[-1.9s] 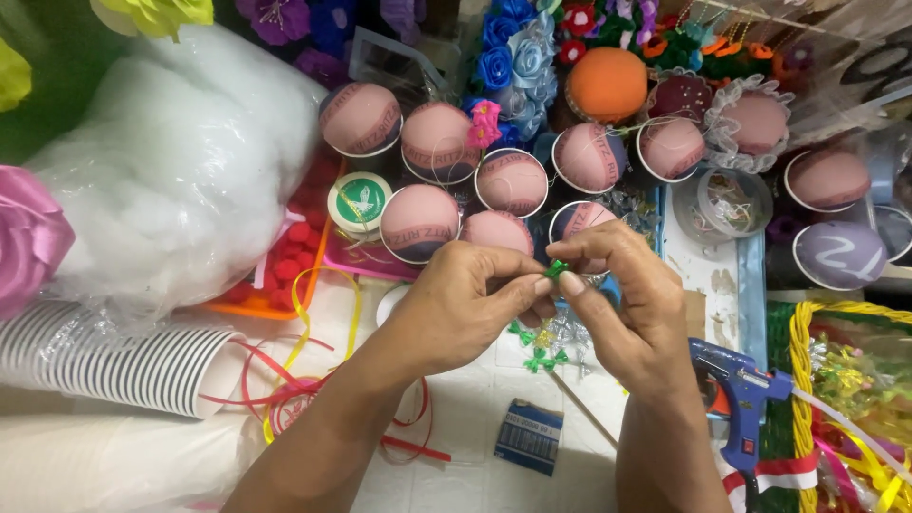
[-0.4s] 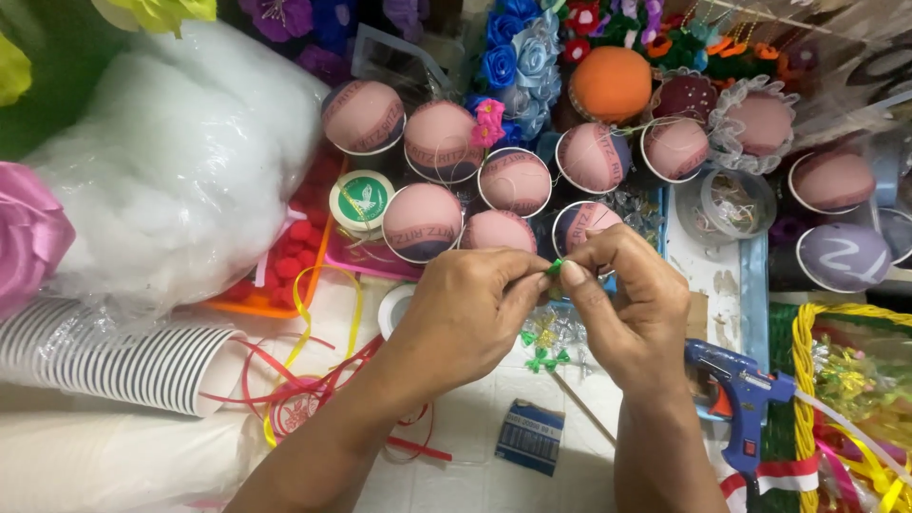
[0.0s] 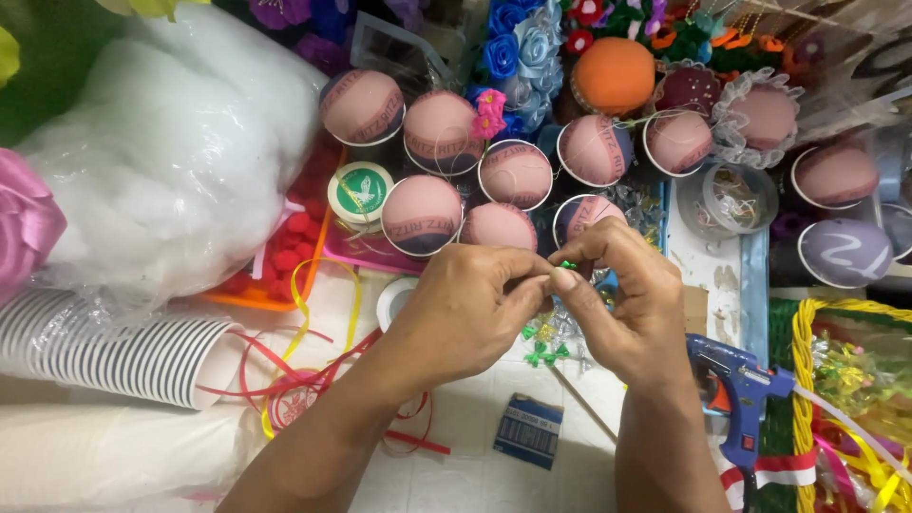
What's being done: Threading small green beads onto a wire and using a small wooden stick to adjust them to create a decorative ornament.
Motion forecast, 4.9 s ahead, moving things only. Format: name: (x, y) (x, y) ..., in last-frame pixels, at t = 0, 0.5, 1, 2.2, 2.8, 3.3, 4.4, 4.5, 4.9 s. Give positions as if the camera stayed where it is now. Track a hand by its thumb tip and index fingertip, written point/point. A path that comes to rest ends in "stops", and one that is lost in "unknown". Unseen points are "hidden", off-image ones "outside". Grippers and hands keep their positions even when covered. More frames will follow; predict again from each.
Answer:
small green ribbon bow: (564, 266) (574, 272) (572, 275) (571, 269) (568, 271) (565, 271) (559, 287) (566, 293) (557, 320)
left hand: (548, 278)/(560, 285) (552, 287)/(569, 265) (554, 268)/(568, 269) (555, 260)/(552, 268) (551, 275)/(554, 279) (546, 272)/(548, 278) (550, 279)/(540, 293) (551, 287)/(546, 296) (553, 326)/(555, 317)
right hand: (555, 268)/(550, 261) (594, 248)/(583, 259) (589, 252)/(583, 271) (586, 250)/(585, 272) (583, 248)/(585, 273) (580, 251)/(584, 278) (574, 264)/(579, 292) (580, 273)/(582, 301) (561, 314)/(557, 333)

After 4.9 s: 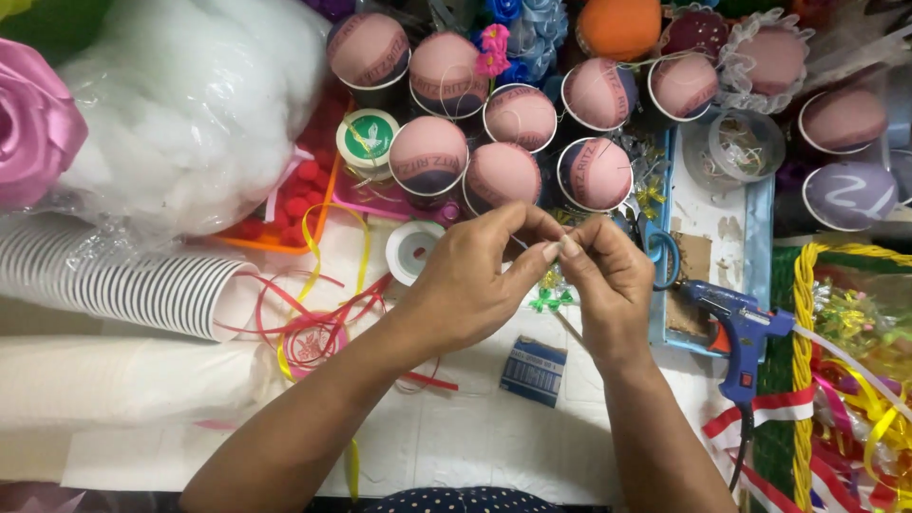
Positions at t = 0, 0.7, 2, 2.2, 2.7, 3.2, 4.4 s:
small green ribbon bow: (559, 245) (529, 271) (523, 282) (520, 292) (528, 290) (523, 291) (521, 293)
left hand: (554, 245)/(557, 241) (512, 276)/(531, 251) (511, 272)/(524, 274) (524, 304)/(528, 293) (517, 291)/(529, 293) (515, 292)/(525, 295) (519, 304)/(527, 298)
right hand: (563, 241)/(559, 262) (542, 262)/(537, 281) (536, 265)/(532, 289) (531, 271)/(531, 292) (535, 269)/(534, 292) (528, 273)/(527, 293) (523, 277)/(523, 293)

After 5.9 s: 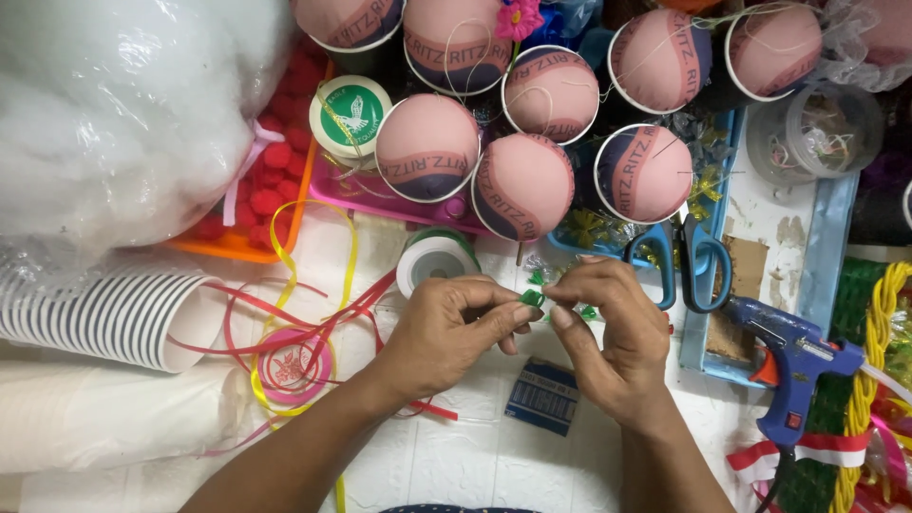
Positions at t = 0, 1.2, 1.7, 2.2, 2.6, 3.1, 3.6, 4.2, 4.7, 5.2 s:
small green ribbon bow: (532, 298) (536, 304) (540, 313) (545, 316) (545, 314) (545, 309) (537, 302) stops
right hand: (558, 306)/(547, 294) (556, 308)/(546, 295) (554, 314)/(547, 314) (557, 319)/(555, 316) (560, 318)/(560, 313) (568, 315)/(568, 308) (557, 306)/(550, 298) (556, 304)/(549, 305) (556, 310)/(554, 313) (548, 315)/(532, 283)

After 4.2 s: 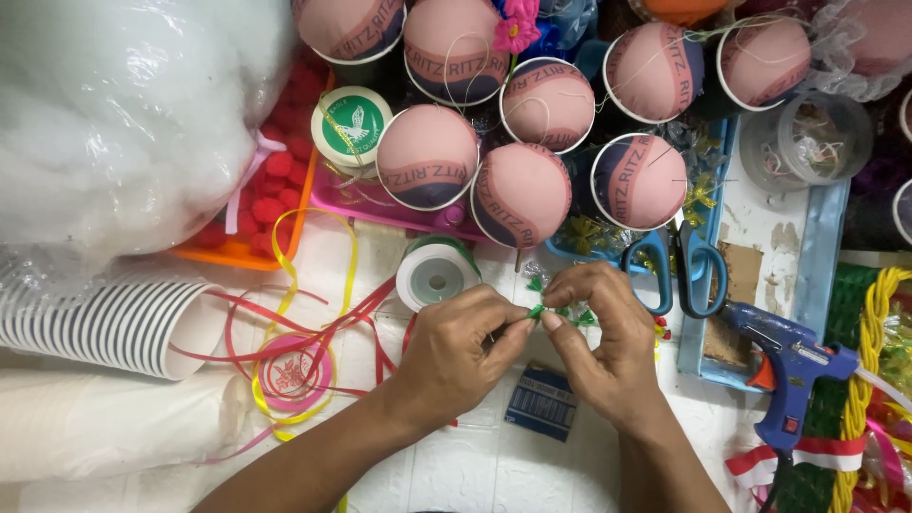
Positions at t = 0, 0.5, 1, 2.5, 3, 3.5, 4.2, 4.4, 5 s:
small green ribbon bow: (536, 311) (536, 307) (535, 311) (526, 316) (549, 311) (575, 309) (538, 314) (541, 307) (532, 313)
left hand: (528, 317)/(532, 320) (523, 316)/(523, 315) (527, 319)/(524, 321) (520, 319)/(520, 319) (504, 314)/(513, 287) (467, 280)/(466, 257) (525, 321)/(539, 305) (529, 321)/(537, 307) (520, 310)/(525, 300)
right hand: (554, 309)/(548, 309) (554, 315)/(553, 318) (547, 320)/(531, 288) (539, 314)/(545, 326) (573, 303)/(562, 316) (603, 305)/(585, 323) (552, 318)/(547, 328) (544, 316)/(541, 327) (530, 324)/(528, 295)

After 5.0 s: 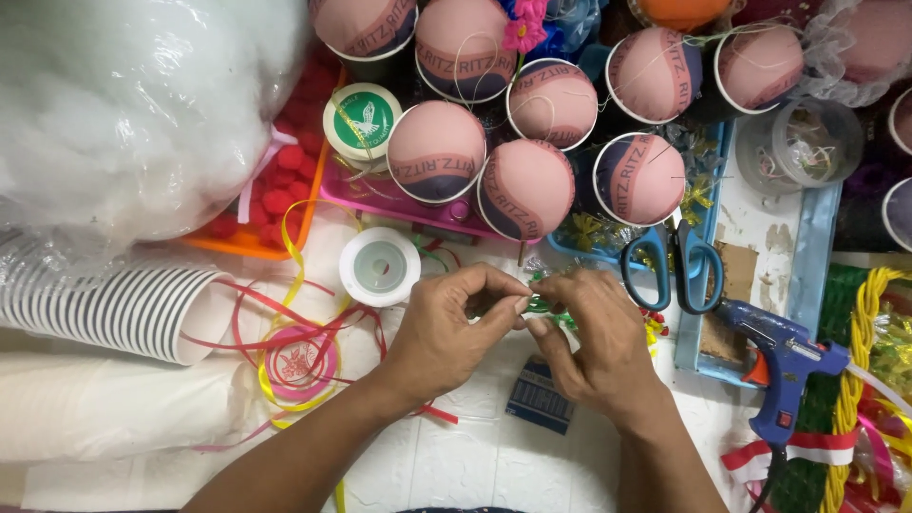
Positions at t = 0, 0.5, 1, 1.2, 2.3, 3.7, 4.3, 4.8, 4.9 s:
left hand: (523, 301)/(528, 291) (538, 320)/(547, 287) (525, 308)/(537, 295) (522, 308)/(535, 297) (519, 299)/(533, 286) (516, 298)/(539, 282) (518, 296)/(537, 279) (524, 305)/(545, 296) (521, 304)/(544, 296)
right hand: (533, 315)/(530, 286) (552, 305)/(543, 309) (552, 309)/(540, 300) (557, 307)/(534, 296) (564, 299)/(533, 288) (546, 305)/(536, 292) (555, 300)/(543, 286) (560, 296)/(549, 299) (561, 296)/(550, 299)

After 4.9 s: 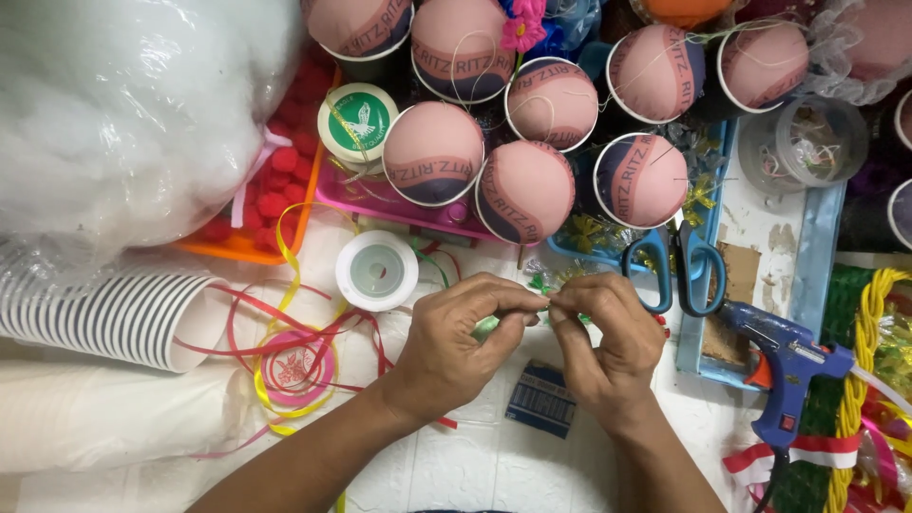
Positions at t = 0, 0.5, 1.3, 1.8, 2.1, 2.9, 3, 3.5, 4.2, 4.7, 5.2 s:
small green ribbon bow: (547, 306) (547, 300) (534, 305) (535, 304) (545, 299) (534, 305) (534, 307) (530, 314) (542, 303) (531, 302) (537, 298)
left hand: (521, 309)/(544, 301) (516, 304)/(536, 299) (508, 308)/(531, 303) (520, 309)/(537, 273) (525, 300)/(537, 285) (518, 300)/(528, 309) (517, 301)/(528, 314) (518, 303)/(518, 307) (525, 305)/(539, 299) stops
right hand: (561, 300)/(550, 303) (562, 301)/(547, 291) (540, 303)/(543, 305) (545, 308)/(543, 327) (564, 302)/(552, 316) (551, 305)/(540, 319) (549, 307)/(537, 320) (541, 316)/(534, 334) (555, 302)/(545, 319) (537, 310)/(535, 324) (554, 297)/(543, 317)

